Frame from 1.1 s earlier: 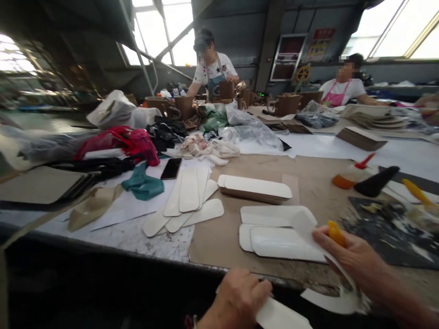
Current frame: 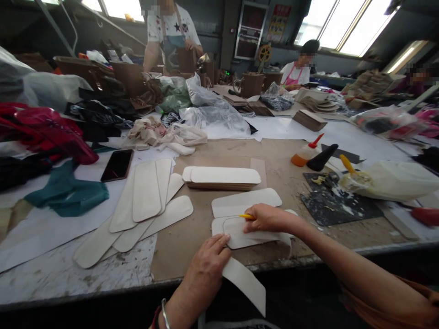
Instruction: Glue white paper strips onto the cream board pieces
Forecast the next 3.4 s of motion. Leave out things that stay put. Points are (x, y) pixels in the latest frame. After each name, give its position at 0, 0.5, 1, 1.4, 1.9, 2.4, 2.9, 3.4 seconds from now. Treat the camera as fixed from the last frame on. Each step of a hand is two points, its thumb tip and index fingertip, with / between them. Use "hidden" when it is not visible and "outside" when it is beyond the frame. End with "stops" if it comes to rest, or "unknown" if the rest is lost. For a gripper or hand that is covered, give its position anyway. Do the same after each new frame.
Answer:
yellow-handled glue brush: (250, 218) (306, 211) (299, 213) (294, 213) (304, 209) (311, 216) stops
right hand: (247, 231)/(256, 228) (294, 215)/(301, 221) (291, 217)/(294, 220) (290, 216)/(292, 218) (301, 215)/(303, 214) (304, 217)/(302, 220) (297, 220)/(306, 224) (299, 221)/(307, 224)

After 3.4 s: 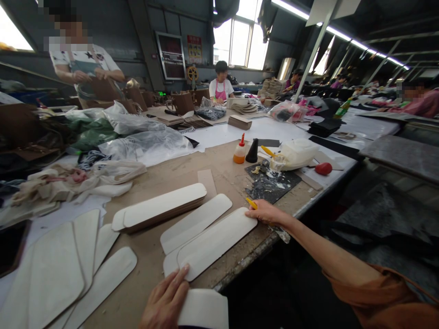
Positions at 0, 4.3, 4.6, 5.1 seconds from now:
yellow-handled glue brush: (254, 206) (254, 220) (225, 232) (190, 252)
bundle of white paper strips: (200, 308) outside (164, 328) outside
white paper strip: (217, 242) (54, 279) stops
cream board piece: (217, 244) (54, 279) stops
left hand: (177, 299)/(189, 286) outside (149, 324)/(157, 308) (162, 312)/(176, 291)
right hand: (247, 215)/(253, 214) (248, 194)/(244, 210) (224, 204)/(223, 220) (185, 243)/(196, 244)

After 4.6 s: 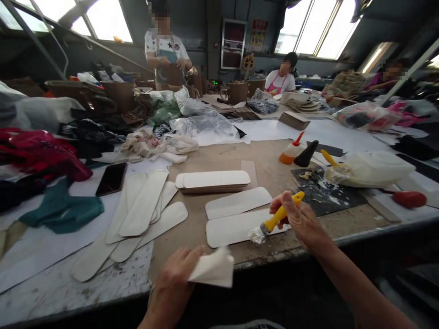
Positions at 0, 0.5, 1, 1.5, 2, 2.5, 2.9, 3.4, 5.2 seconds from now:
yellow-handled glue brush: (276, 218) (237, 224) (292, 215) (281, 232) (304, 227) (300, 231) (251, 250) (272, 228) (241, 243)
bundle of white paper strips: (209, 269) (210, 275) (227, 283) (240, 287) (240, 284) (234, 286) (232, 286) (231, 285) (214, 251)
left hand: (200, 260)/(204, 253) (205, 259)/(216, 249) (214, 265)/(226, 254) (221, 269)/(234, 257) (222, 271)/(234, 258) (224, 269)/(235, 257) (224, 270)/(235, 257) (222, 268)/(234, 256) (253, 274)/(248, 252)
right hand: (284, 193)/(272, 209) (237, 214)/(241, 220) (289, 206)/(292, 212) (278, 227)/(274, 229) (296, 226)/(292, 226) (289, 230)/(284, 230) (250, 251)/(246, 252) (267, 226)/(267, 229) (221, 257)/(233, 259)

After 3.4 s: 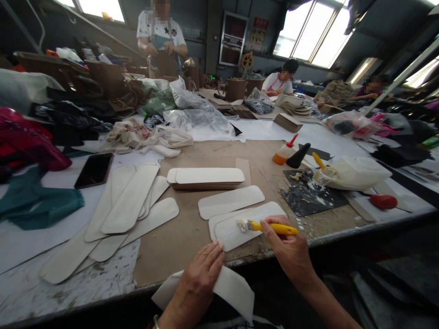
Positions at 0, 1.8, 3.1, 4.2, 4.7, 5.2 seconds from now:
yellow-handled glue brush: (265, 227) (235, 241) (256, 237) hidden hidden (290, 227)
bundle of white paper strips: (221, 283) (206, 250) hidden hidden hidden (237, 311)
white paper strip: hidden hidden (230, 227) hidden hidden (285, 242)
left hand: (213, 266)/(225, 254) (246, 273)/(240, 250) unknown
right hand: (260, 224)/(259, 227) (214, 256)/(226, 257) (237, 245)/(242, 242) unknown

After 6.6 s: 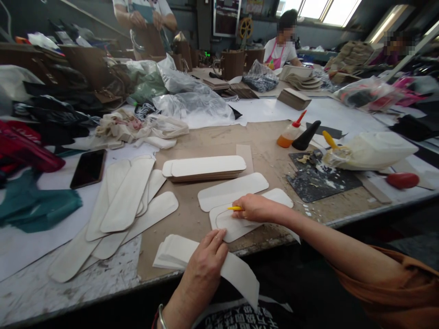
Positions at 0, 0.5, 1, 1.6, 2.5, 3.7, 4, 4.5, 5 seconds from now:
yellow-handled glue brush: (237, 208) (237, 209) (297, 193) (282, 190) (281, 191) (293, 190) (314, 203) (324, 206) (323, 212)
bundle of white paper strips: (225, 265) (226, 264) (224, 264) (225, 263) (224, 263) (224, 261) (224, 262) (214, 251) (182, 238)
white paper strip: (251, 221) (249, 222) (256, 214) (250, 216) (251, 216) (251, 216) (257, 216) (263, 212) (258, 209)
cream board piece: (252, 218) (252, 218) (252, 218) (252, 218) (252, 218) (252, 218) (251, 217) (259, 212) (257, 206)
left hand: (222, 252)/(227, 249) (222, 250)/(228, 244) (220, 251)/(227, 244) (220, 252)/(224, 243) (218, 252)/(226, 246) (219, 250)/(225, 246) (222, 256)/(227, 247) (217, 242)/(220, 236) (199, 226)/(205, 229)
right hand: (235, 216)/(236, 217) (234, 218)/(238, 216) (283, 201)/(289, 205) (277, 197)/(279, 196) (278, 197)/(280, 196) (290, 194)/(289, 197) (292, 186)/(300, 194) (297, 189)/(306, 197) (302, 188)/(308, 196)

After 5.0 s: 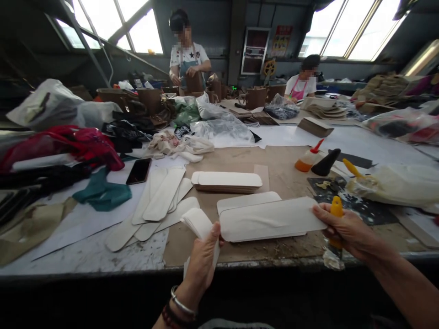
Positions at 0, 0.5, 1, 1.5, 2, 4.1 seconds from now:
yellow-handled glue brush: (335, 232) (328, 244) (330, 258) (328, 262) (329, 264) (272, 227)
bundle of white paper strips: (204, 232) (201, 243) (201, 245) (199, 245) (197, 241) (156, 248)
white paper strip: (270, 219) (261, 228) (261, 236) (259, 237) (255, 240) (216, 221)
cream board piece: (270, 220) (260, 229) (261, 237) (259, 238) (255, 241) (216, 222)
left hand: (219, 223)/(222, 230) (219, 233)/(217, 237) (218, 234)/(216, 231) (209, 231)/(212, 231) (211, 233)/(212, 237) (173, 224)/(171, 226)
right hand: (312, 206)/(321, 217) (304, 217)/(312, 228) (307, 228)/(313, 241) (304, 231)/(311, 244) (307, 230)/(310, 244) (251, 206)/(262, 220)

